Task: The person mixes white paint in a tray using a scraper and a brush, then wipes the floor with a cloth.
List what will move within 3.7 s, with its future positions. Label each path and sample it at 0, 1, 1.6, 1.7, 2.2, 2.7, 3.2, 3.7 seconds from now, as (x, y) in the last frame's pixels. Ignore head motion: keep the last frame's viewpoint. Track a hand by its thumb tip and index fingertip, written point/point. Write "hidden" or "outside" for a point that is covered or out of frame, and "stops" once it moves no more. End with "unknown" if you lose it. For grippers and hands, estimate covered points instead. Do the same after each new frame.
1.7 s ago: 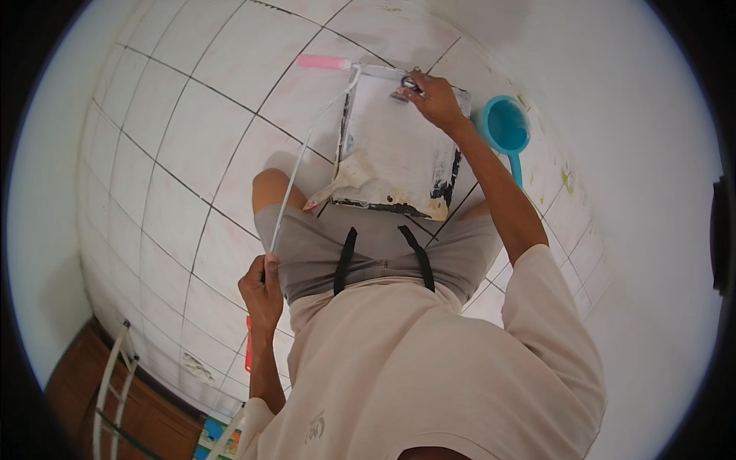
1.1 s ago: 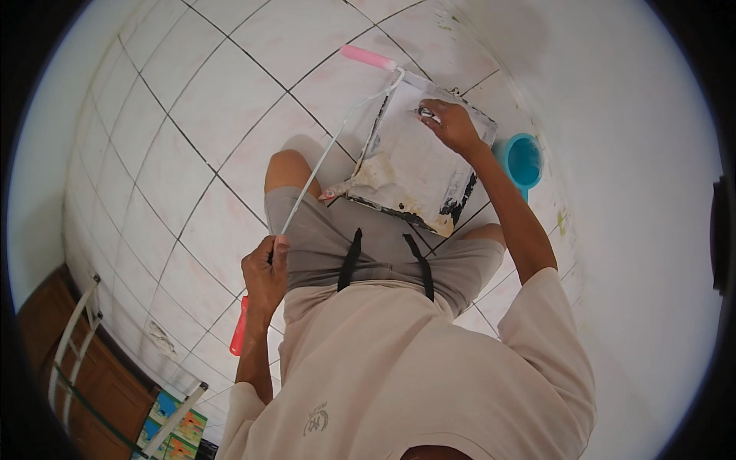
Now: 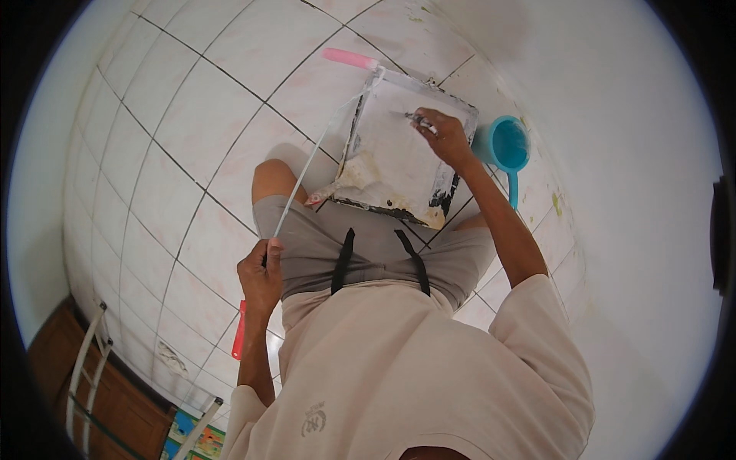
long-handled pink paint roller: (300, 178) (303, 179) (305, 177) (304, 177) (301, 178) (302, 179) (304, 180) (314, 165)
paint-stained metal scraper: (417, 118) (454, 120) (466, 122) (443, 113) (425, 103) (427, 123) (430, 139) (431, 188)
right hand: (416, 130)/(415, 115) (452, 122)/(460, 117) (459, 114)/(470, 115) (444, 108)/(455, 110) (427, 97)/(439, 96) (430, 120)/(440, 118) (437, 147)/(445, 143) (449, 202)/(455, 204)

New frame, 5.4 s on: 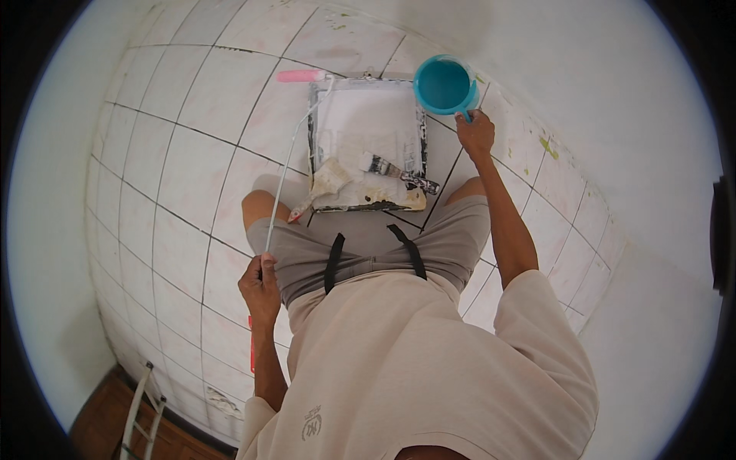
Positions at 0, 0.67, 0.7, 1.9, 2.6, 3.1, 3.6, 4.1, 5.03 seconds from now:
long-handled pink paint roller: (281, 184) (281, 185) (281, 185) (281, 180) (281, 178) (281, 157) (272, 136) (271, 153) (258, 175)
paint-stained metal scraper: (403, 174) (403, 174) (403, 174) (403, 174) (404, 174) (424, 111) (397, 104) (397, 106) (376, 99)
teal plastic water dipper: (445, 87) (441, 88) (441, 88) (472, 103) stops
left hand: (266, 254)/(274, 263) (267, 254)/(275, 263) (267, 254)/(275, 263) (269, 251)/(277, 260) (269, 247)/(278, 257) (266, 228)/(276, 242) (253, 203)/(263, 218) (256, 218)/(268, 230) (252, 238)/(263, 248)
right hand: (460, 114)/(469, 114) (454, 114)/(464, 112) (454, 114)/(465, 112) (480, 128)/(477, 134) (422, 190)/(432, 179) (430, 127)/(435, 121) (398, 120)/(403, 108) (395, 115)/(403, 109) (375, 98)/(390, 95)

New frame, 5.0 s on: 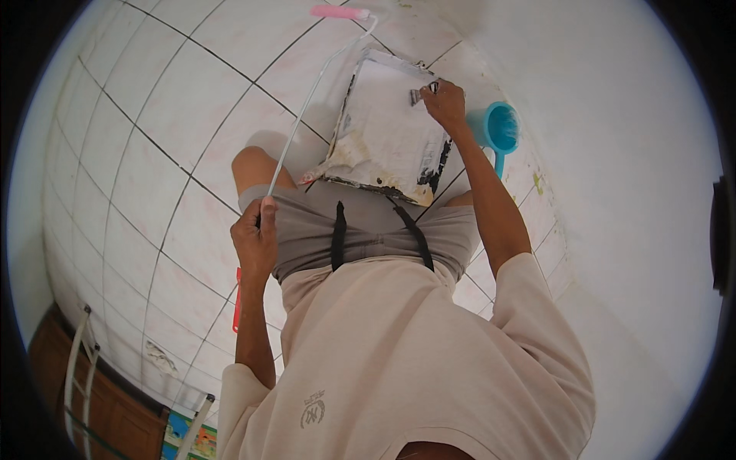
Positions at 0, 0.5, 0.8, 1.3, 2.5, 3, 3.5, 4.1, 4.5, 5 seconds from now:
long-handled pink paint roller: (293, 129) (289, 129) (294, 125) (290, 128) (301, 125) (299, 127) (296, 126) (303, 124) stops
paint-stained metal scraper: (424, 92) (412, 85) (410, 90) (394, 80) (394, 84) (406, 97) (397, 112) (435, 123) (447, 110) (435, 94)
right hand: (422, 90)/(435, 93) (408, 90)/(418, 89) (403, 94)/(407, 86) (393, 90)/(392, 81) (404, 75)/(407, 78) (413, 97)/(416, 100) (405, 111)/(410, 110) (445, 123)/(445, 126) (445, 111)/(451, 106) (433, 101)/(437, 93)

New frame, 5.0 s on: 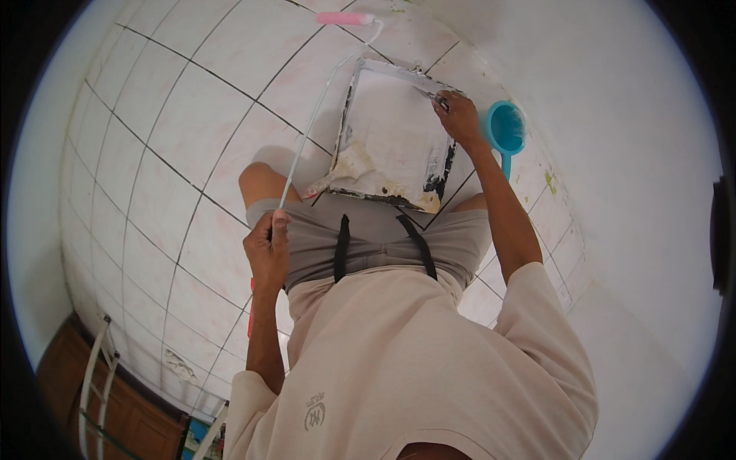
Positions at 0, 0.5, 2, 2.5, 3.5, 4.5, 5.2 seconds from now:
long-handled pink paint roller: (304, 139) (300, 141) (295, 144) (298, 144) (303, 144) (333, 219) (376, 158)
paint-stained metal scraper: (436, 99) (413, 93) (384, 105) (398, 96) (440, 112) (458, 115) (461, 135)
left hand: (280, 211)/(289, 223) (279, 212)/(286, 225) (275, 214)/(284, 225) (277, 215)/(285, 227) (279, 217)/(286, 229) (303, 244)/(295, 250) (309, 212)/(301, 226)
right hand: (434, 106)/(438, 97) (413, 101)/(415, 88) (390, 111)/(386, 100) (412, 88)/(413, 97) (441, 117)/(447, 114) (460, 119)/(464, 115) (463, 141)/(467, 139)

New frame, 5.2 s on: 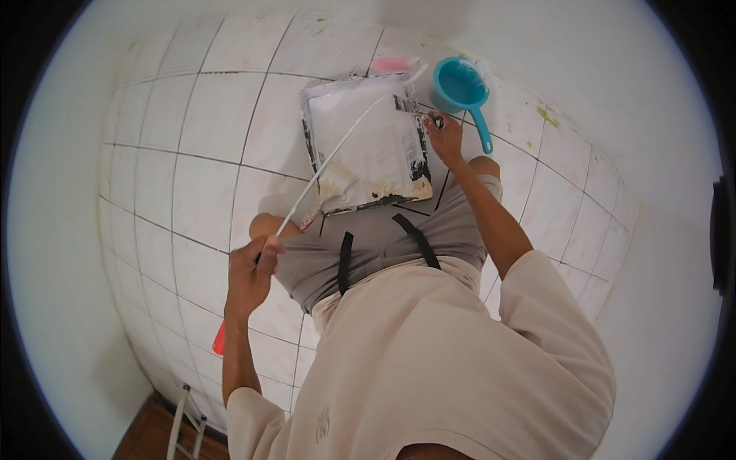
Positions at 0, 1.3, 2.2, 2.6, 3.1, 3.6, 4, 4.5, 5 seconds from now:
long-handled pink paint roller: (319, 172) (396, 136) (275, 181) (284, 203) (253, 219) (261, 215) (254, 216) (255, 217) (260, 213)
paint-stained metal scraper: (421, 113) (418, 119) (387, 112) (389, 102) (370, 114) (366, 112) (349, 106) (334, 113) (337, 123)
left hand: (276, 239)/(281, 253) (374, 154)/(362, 161) (266, 223)/(266, 231) (267, 257)/(269, 263) (248, 273)/(254, 278) (252, 271)/(258, 277) (249, 271)/(256, 276) (250, 270)/(258, 274) (256, 266)/(262, 272)
right hand: (425, 117)/(430, 114) (419, 129)/(424, 121) (395, 123)/(394, 109) (388, 109)/(388, 98) (376, 118)/(375, 107) (366, 116)/(365, 105) (352, 113)/(350, 103) (336, 114)/(332, 105) (342, 125)/(341, 118)

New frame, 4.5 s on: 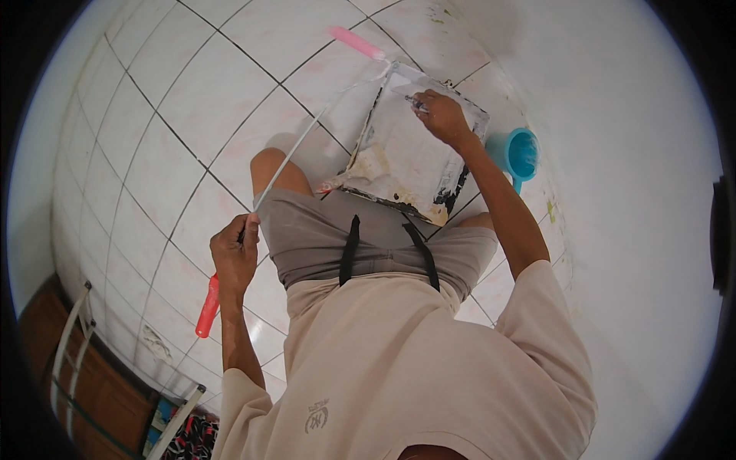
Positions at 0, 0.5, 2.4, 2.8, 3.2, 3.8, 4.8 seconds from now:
long-handled pink paint roller: (289, 156) (297, 156) (312, 149) stops
paint-stained metal scraper: (416, 103) (413, 114) (481, 130) (481, 129) (478, 131) (467, 120) (443, 109)
left hand: (255, 215)/(255, 221) (263, 214)/(262, 221) (276, 207)/(273, 215) stops
right hand: (418, 107)/(418, 95) (418, 120)/(418, 113) (481, 128)/(487, 128) (481, 130)/(485, 131) (478, 127)/(485, 128) (471, 120)/(476, 120) (438, 114)/(441, 104)

